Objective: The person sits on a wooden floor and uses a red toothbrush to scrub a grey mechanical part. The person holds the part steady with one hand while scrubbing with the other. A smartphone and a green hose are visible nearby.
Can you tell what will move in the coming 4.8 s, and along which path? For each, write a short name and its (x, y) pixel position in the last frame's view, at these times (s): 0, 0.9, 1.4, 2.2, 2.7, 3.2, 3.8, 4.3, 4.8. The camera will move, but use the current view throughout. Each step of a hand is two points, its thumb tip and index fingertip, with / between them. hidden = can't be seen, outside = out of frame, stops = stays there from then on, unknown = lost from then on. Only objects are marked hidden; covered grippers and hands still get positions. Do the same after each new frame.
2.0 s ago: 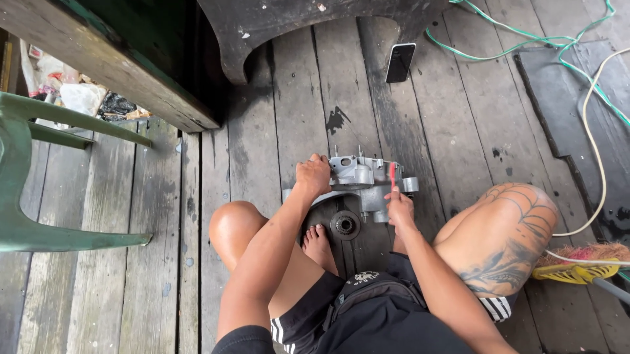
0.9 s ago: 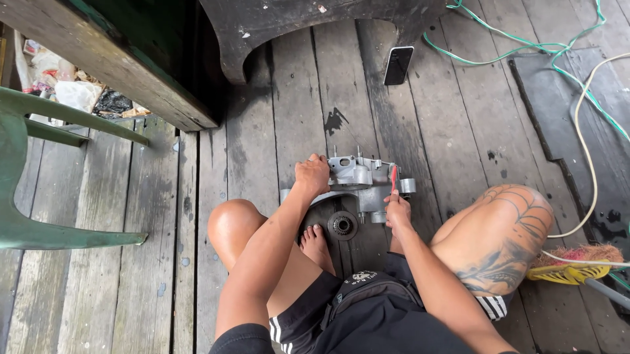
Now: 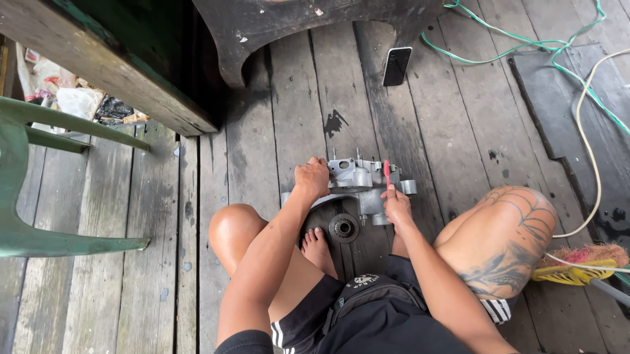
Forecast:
red toothbrush: (388, 176) (393, 176) (386, 177) (380, 179) stops

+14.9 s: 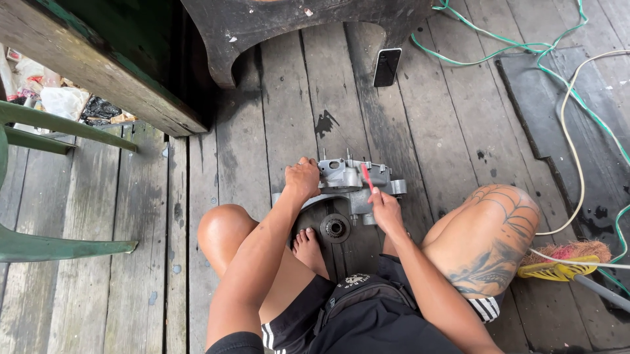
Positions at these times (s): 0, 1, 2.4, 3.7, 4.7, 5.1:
red toothbrush: (368, 179) (353, 187) (363, 175) (348, 173) (348, 164) (344, 177)
right hand: (376, 191)/(369, 205) (363, 199)/(358, 209) (371, 185)/(367, 198) (360, 183)/(363, 194) (365, 170)/(366, 180) (363, 182)/(361, 193)

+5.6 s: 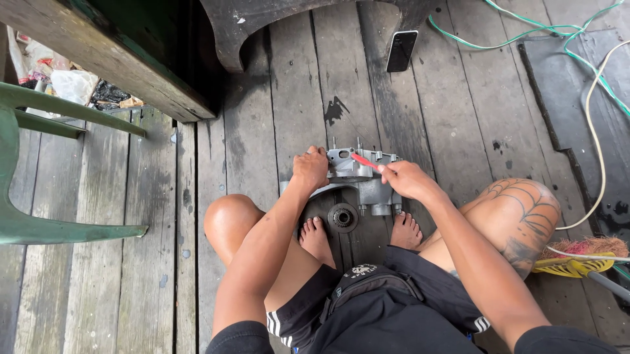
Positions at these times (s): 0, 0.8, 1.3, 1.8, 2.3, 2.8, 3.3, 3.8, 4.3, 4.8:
red toothbrush: (368, 163) (377, 164) (375, 164) (375, 163) (376, 164) (378, 162) (379, 162) (382, 160) (380, 160) (381, 164)

